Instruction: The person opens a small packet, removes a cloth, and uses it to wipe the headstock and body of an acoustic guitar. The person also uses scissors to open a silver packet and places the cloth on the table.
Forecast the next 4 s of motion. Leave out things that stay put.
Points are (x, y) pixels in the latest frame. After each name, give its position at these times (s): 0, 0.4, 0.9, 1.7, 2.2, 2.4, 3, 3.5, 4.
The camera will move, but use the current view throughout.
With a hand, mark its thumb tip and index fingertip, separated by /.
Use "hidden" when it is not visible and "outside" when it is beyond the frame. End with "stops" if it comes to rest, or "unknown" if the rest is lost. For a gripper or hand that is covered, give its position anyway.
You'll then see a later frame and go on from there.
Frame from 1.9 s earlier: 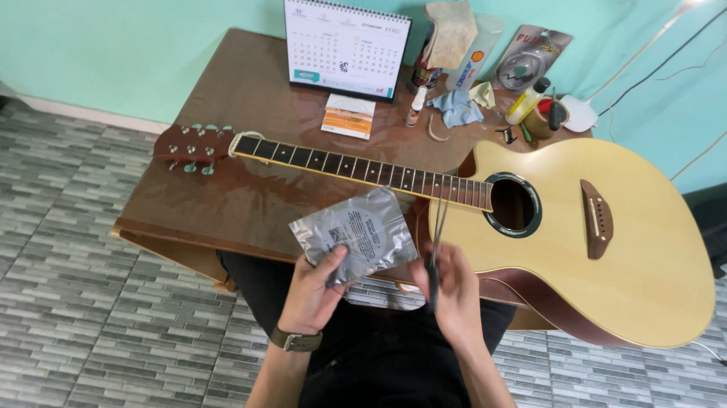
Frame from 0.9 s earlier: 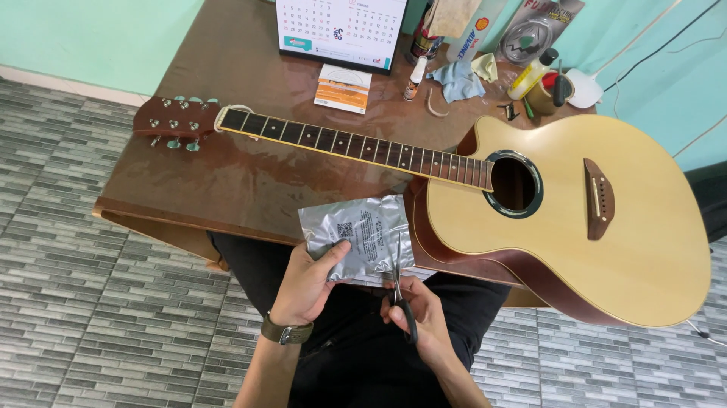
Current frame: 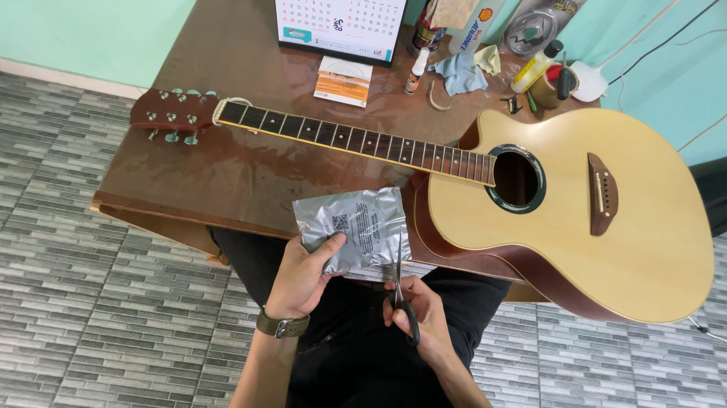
silver foil packet: (352, 230) (351, 230) (352, 228) (354, 233) (359, 237) (359, 238) (357, 237) (358, 238) (360, 242)
black-handled scissors: (399, 290) (396, 287) (395, 287) (396, 281) (398, 275) stops
left hand: (342, 236)/(346, 225) (341, 236)/(345, 224) (340, 235)/(347, 223) (345, 238)/(348, 225) (350, 242)/(355, 232) (350, 242)/(356, 232) (349, 243)/(356, 228) (350, 244)/(357, 233) (353, 247)/(359, 237)
right hand: (395, 316)/(387, 290) (389, 312)/(387, 290) (384, 310)/(386, 290) (385, 303)/(388, 286) (388, 294)/(388, 281) (388, 292)/(389, 281) (385, 292)/(387, 282) (387, 291)/(389, 279) (392, 293)/(392, 284)

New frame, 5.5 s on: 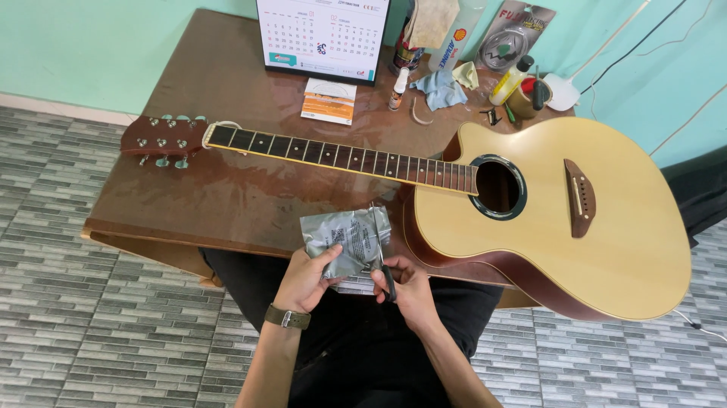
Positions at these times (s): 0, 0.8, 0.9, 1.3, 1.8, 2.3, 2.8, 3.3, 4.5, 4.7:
silver foil packet: (342, 243) (345, 244) (345, 245) (342, 243) (341, 239) (340, 241) (336, 242) (336, 240) (290, 232) (264, 232)
black-handled scissors: (382, 258) (381, 252) (381, 251) (379, 248) (377, 244) (377, 239) (375, 236) (373, 235) (374, 236) (370, 224)
thin silver foil strip: hidden hidden hidden hidden hidden hidden hidden hidden (376, 222) (390, 204)
left hand: (345, 242)/(340, 241) (348, 245)/(342, 244) (349, 245)/(343, 244) (346, 241)/(338, 241) (347, 238)/(337, 238) (347, 239)/(337, 240) (344, 240)/(334, 240) (342, 238)/(333, 239) (293, 235)/(287, 231) (267, 233)/(262, 231)
right hand: (371, 270)/(376, 268) (373, 260)/(375, 265) (374, 258)/(376, 262) (370, 253)/(375, 259) (366, 249)/(373, 253) (364, 244)/(371, 250) (361, 239)/(368, 246) (363, 238)/(370, 248) (378, 265)/(385, 237) (373, 251)/(383, 228)

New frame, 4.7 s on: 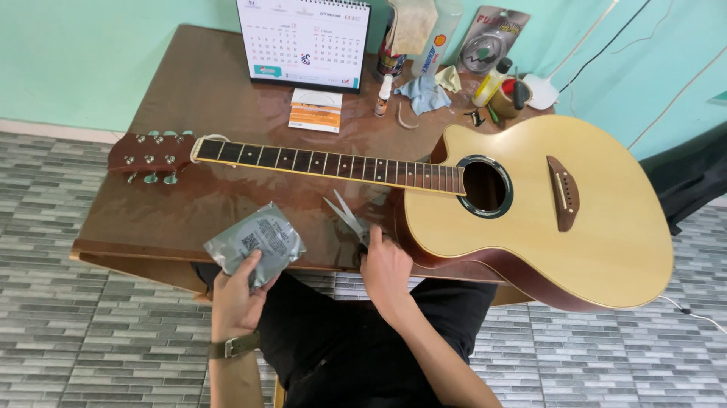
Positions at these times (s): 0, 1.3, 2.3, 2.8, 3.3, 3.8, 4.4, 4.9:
silver foil packet: (256, 246) (308, 254) (302, 251) (298, 240) (322, 220) (341, 252) (334, 242) (349, 251)
black-handled scissors: (361, 232) (472, 100) (451, 114) stops
thin silver foil strip: (380, 211) (448, 120) (436, 117) stops
left hand: (259, 247)/(254, 245) (308, 258)/(311, 252) (302, 254)/(301, 254) (285, 247)/(287, 247) (314, 244)/(329, 228) (327, 247)/(320, 241) (306, 266)/(320, 234) (322, 251)/(337, 236)
right hand: (366, 258)/(375, 235) (469, 103)/(476, 97) (442, 129)/(452, 90) (468, 85)/(475, 94) (339, 247)/(332, 231) (368, 264)/(369, 234) (358, 242)/(363, 249) (362, 255)/(353, 247)

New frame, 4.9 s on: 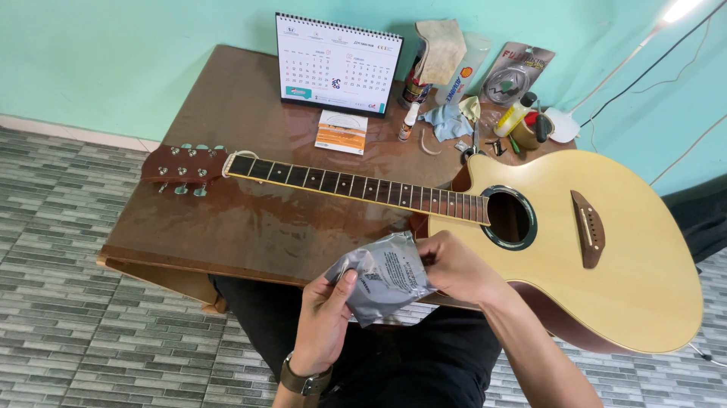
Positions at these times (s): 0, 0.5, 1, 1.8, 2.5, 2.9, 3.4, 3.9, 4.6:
silver foil packet: (381, 277) (352, 260) (350, 252) (372, 244) (402, 140) (399, 164) stops
coiled bronze guitar strings: hidden (412, 224) (420, 198) (409, 224) (401, 139) (396, 171) (391, 171) (414, 141) (405, 156)
left hand: (352, 274)/(366, 259) (319, 262)/(331, 252) (323, 265)/(330, 256) (357, 264)/(353, 253) (340, 316)/(346, 322) (342, 311)/(344, 313) stops
right hand: (392, 281)/(383, 272) (436, 222)/(429, 231) (443, 211)/(435, 209) (432, 227)/(424, 218) (407, 124)/(416, 144) (415, 156)/(413, 147) (398, 158)/(399, 163) (428, 141)/(431, 140) (419, 160)/(420, 159)

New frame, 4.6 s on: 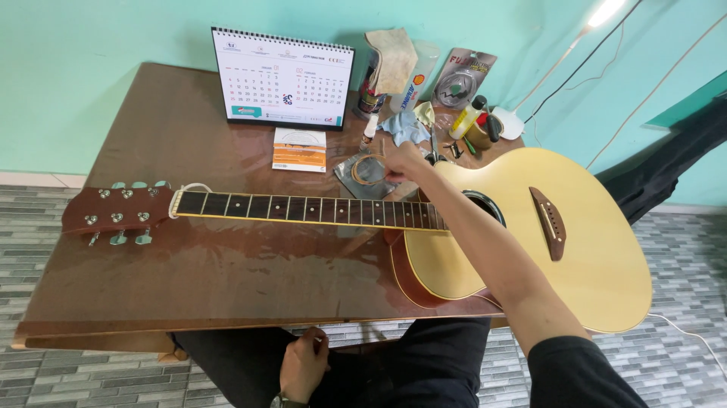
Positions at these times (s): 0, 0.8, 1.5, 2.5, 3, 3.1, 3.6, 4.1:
small spray bottle with white top: (368, 133) (368, 133) (368, 133) (418, 176) (412, 366) (414, 360) (433, 338) (430, 366)
left hand: (323, 340)/(326, 341) (288, 290)/(297, 284) (287, 221)/(270, 221) (294, 230)/(274, 223) (430, 366)/(436, 350) (436, 358)/(431, 340) (386, 353)/(392, 354) (437, 370)/(427, 336)
right hand: (384, 174)/(386, 172) (578, 265)/(566, 253) (615, 308)/(643, 314) (416, 180)/(413, 177) (422, 383)/(406, 353) (416, 378)/(416, 346) (427, 345)/(417, 360) (444, 354)/(407, 363)

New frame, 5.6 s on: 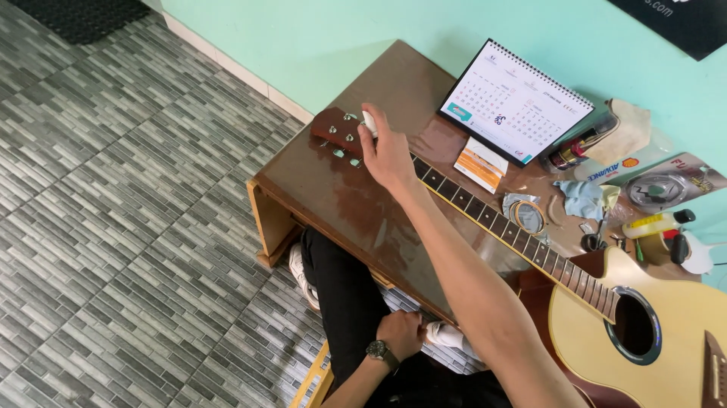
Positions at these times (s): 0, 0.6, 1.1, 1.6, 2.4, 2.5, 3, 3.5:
small spray bottle with white top: (371, 128) (387, 129) (395, 133) (397, 128) (367, 131) (367, 132) (379, 147) (376, 139)
left hand: (423, 330)/(415, 329) (306, 117)/(316, 113) (314, 120)/(325, 118) (321, 123)/(318, 127) (316, 120)/(315, 120) stops
right hand: (363, 127)/(362, 110) (380, 137)/(382, 102) (391, 141)/(390, 110) (395, 134)/(393, 106) (361, 134)/(362, 111) (359, 135)/(359, 112) (382, 127)/(376, 110) (372, 140)/(373, 116)

